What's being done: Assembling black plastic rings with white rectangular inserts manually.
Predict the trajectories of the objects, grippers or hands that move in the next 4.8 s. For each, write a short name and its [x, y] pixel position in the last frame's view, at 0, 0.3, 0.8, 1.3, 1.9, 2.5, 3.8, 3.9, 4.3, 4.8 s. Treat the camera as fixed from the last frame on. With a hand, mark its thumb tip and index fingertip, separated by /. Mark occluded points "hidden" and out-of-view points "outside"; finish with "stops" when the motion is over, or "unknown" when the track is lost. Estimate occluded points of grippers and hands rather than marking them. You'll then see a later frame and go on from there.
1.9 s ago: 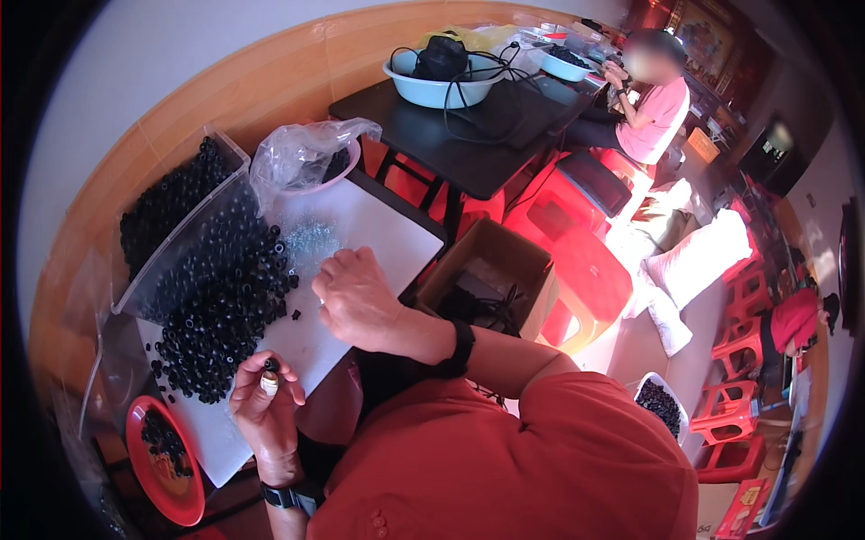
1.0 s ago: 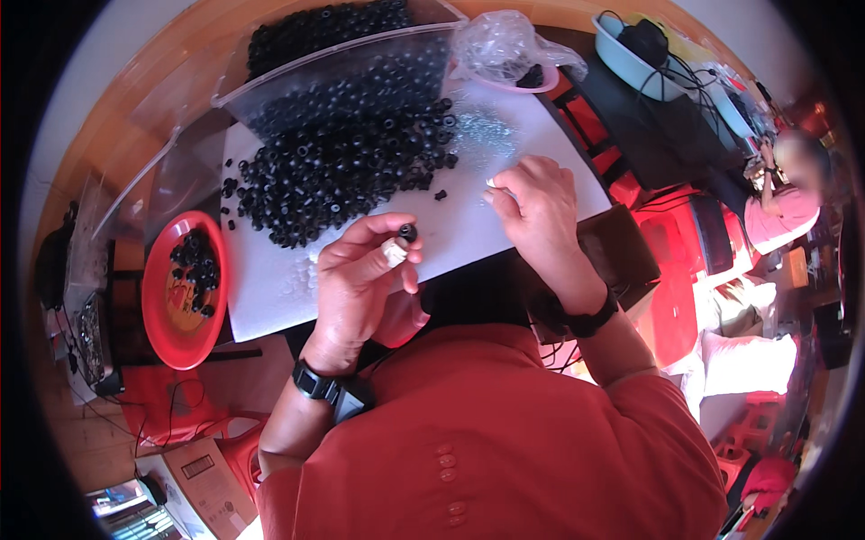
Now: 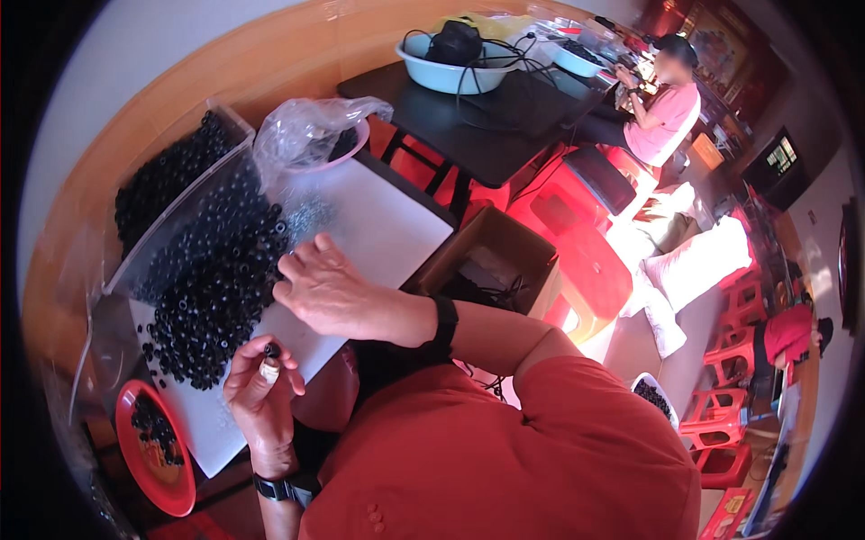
black plastic ring: [272, 351] [273, 348] [277, 349] [281, 348] [281, 348] [279, 352] [291, 339] [291, 339] [293, 336] [292, 342]
left hand: [268, 364]/[268, 338] [269, 360]/[270, 337] [274, 360]/[275, 337] [277, 361]/[278, 337] [276, 361]/[276, 335] [278, 358]/[277, 341] [288, 347]/[287, 326] [288, 347]/[288, 327] [288, 344]/[288, 322] [289, 350]/[287, 331]
right hand: [299, 300]/[297, 292] [301, 302]/[300, 293] [353, 303]/[342, 297] [353, 269]/[343, 261] [340, 287]/[334, 280] [343, 289]/[340, 278] [350, 287]/[349, 275] stops

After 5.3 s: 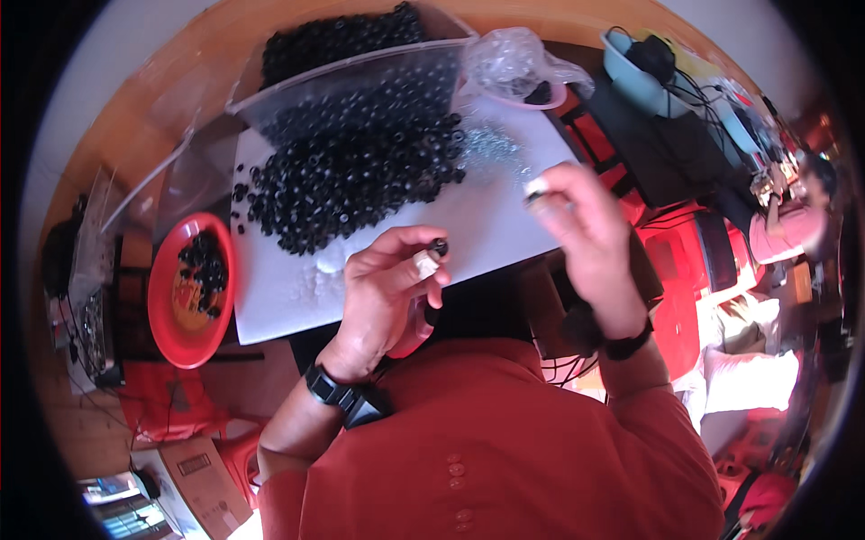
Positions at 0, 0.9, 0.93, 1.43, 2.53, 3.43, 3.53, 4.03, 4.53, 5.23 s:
black plastic ring: [439, 247] [433, 247] [432, 246] [427, 247] [437, 258] [431, 259] [430, 256] [418, 256] [427, 253] [448, 260]
small black plastic insert: [532, 197] [439, 236] [439, 235] [433, 237] [444, 249] hidden hidden hidden hidden hidden
left hand: [427, 253]/[438, 234] [428, 253]/[436, 235] [427, 252]/[435, 235] [423, 252]/[430, 239] [434, 261]/[438, 248] [428, 260]/[435, 248] [423, 256]/[430, 244] [407, 260]/[415, 240] [419, 249]/[429, 254] [438, 256]/[451, 260]
right hand: [546, 200]/[545, 186] [445, 235]/[447, 228] [445, 235]/[448, 228] [444, 238]/[444, 231] [457, 254]/[463, 252] [446, 265]/[448, 252] [443, 268]/[447, 254] [424, 263]/[436, 246] [424, 258]/[444, 240] [444, 267]/[458, 243]

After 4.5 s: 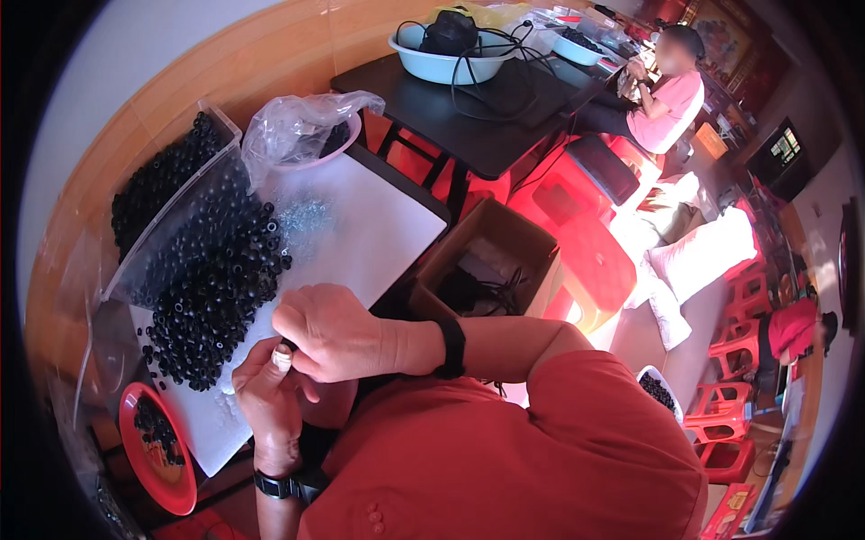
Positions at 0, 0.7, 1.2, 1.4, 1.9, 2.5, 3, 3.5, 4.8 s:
black plastic ring: [288, 344] [305, 342] [309, 349] [298, 333] [181, 243] hidden hidden hidden hidden
left hand: [278, 345]/[294, 342] [294, 343]/[310, 339] [296, 348]/[312, 348] [282, 338]/[305, 333] [201, 375]/[230, 353] [159, 435]/[147, 423] [214, 395]/[209, 381] [219, 382]/[210, 366] [223, 386]/[213, 378]
right hand: [290, 348]/[291, 329] [308, 347]/[302, 325] [306, 357]/[316, 342] [292, 340]/[300, 333] [187, 274]/[182, 246] [242, 315]/[245, 297] [449, 127]/[483, 92] [593, 80]/[610, 85] [391, 176]/[379, 162]

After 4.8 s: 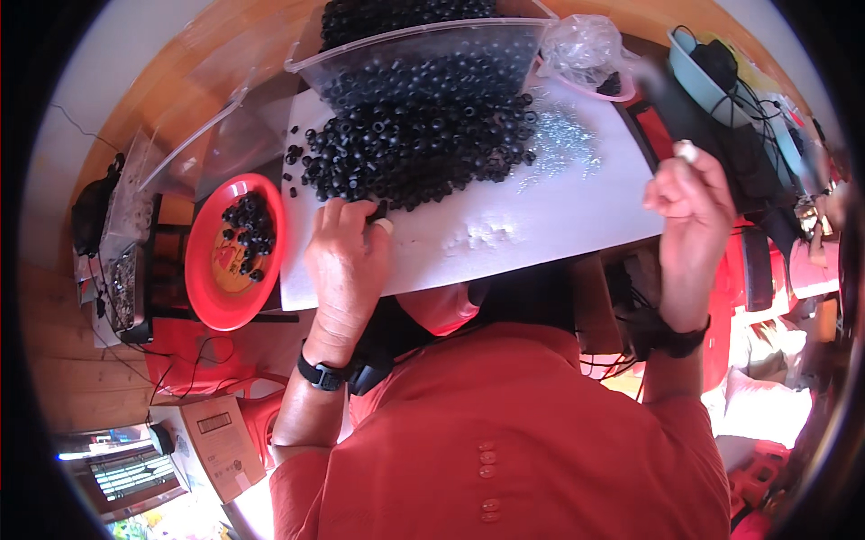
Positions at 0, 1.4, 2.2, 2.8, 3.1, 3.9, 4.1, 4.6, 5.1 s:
black plastic ring: [377, 212] [385, 233] [379, 237] [381, 241] [381, 242] [394, 238] [432, 238] [485, 231] [485, 235]
left hand: [375, 228]/[372, 213] [373, 247]/[381, 231] [368, 249]/[374, 236] [372, 250]/[376, 241] [371, 252]/[380, 240] [384, 245]/[390, 228] [418, 240]/[435, 225] [467, 225]/[485, 217] [481, 245]/[488, 226]
right hand: [685, 166]/[680, 147] [577, 180]/[576, 168] [569, 183]/[565, 167] [562, 192]/[554, 175] [564, 190]/[559, 172] [585, 190]/[580, 177] [591, 190]/[586, 178] [502, 217]/[507, 190] [503, 223]/[494, 212]

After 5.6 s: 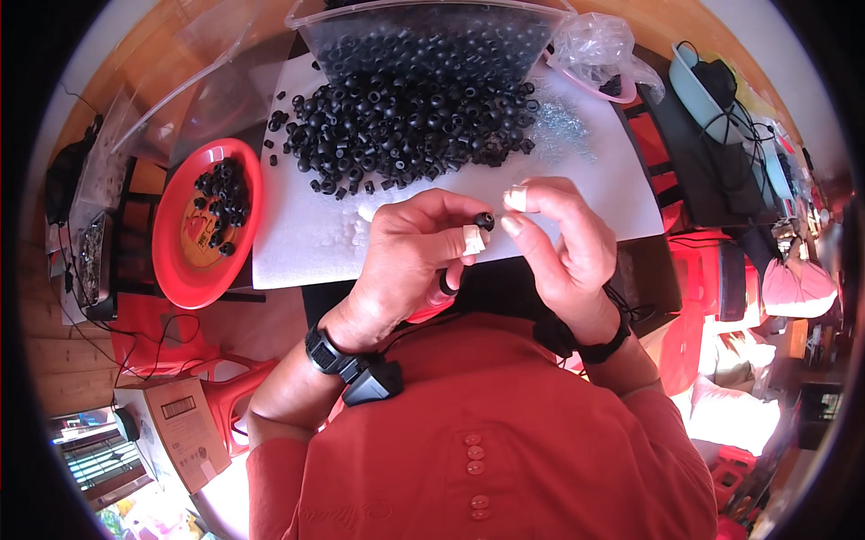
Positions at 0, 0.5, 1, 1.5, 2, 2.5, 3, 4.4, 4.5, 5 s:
black plastic ring: [484, 221] [461, 224] [436, 228] [441, 229] [441, 231] [438, 234] [439, 234] [438, 235] [437, 234] [451, 227]
left hand: [482, 231]/[482, 213] [453, 230]/[457, 212] [428, 231]/[434, 221] [435, 233]/[436, 222] [433, 237]/[437, 222] [432, 239]/[434, 225] [432, 240]/[435, 225] [432, 238]/[436, 228] [430, 234]/[434, 227] [445, 227]/[449, 221]
right hand: [518, 216]/[517, 200] [553, 174]/[560, 160] [487, 162]/[484, 153] [477, 173]/[480, 170] [475, 194]/[483, 189] [465, 197]/[469, 189] [483, 215]/[485, 204] [497, 218]/[497, 207] stops

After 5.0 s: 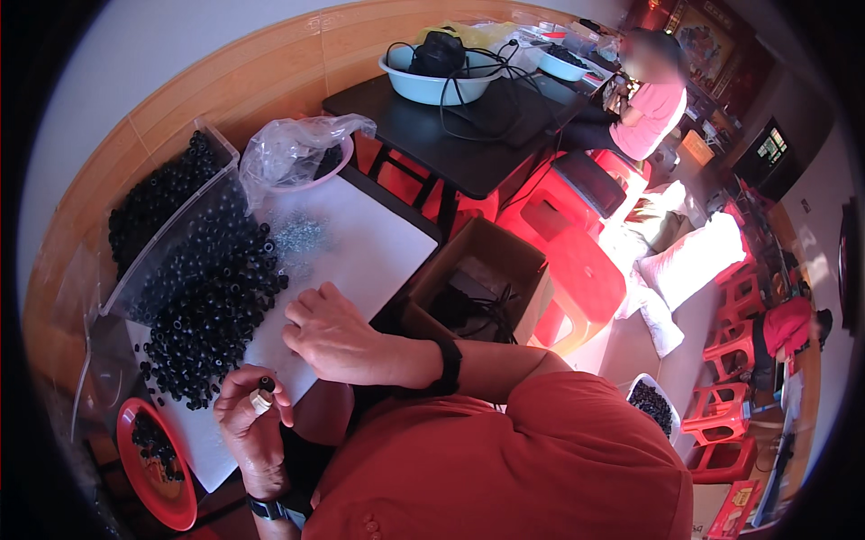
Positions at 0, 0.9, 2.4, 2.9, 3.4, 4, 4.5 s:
black plastic ring: [266, 385] [271, 376] [286, 359] [280, 364] stops
left hand: [260, 389]/[265, 381] [259, 384]/[266, 366] [284, 369]/[284, 351] [277, 368]/[280, 355] stops
right hand: [307, 348]/[304, 342] [305, 339]/[295, 328] [290, 350]/[288, 340] [293, 351]/[283, 346] [282, 354]/[283, 351] [288, 352]/[283, 351] [279, 353]/[279, 349]

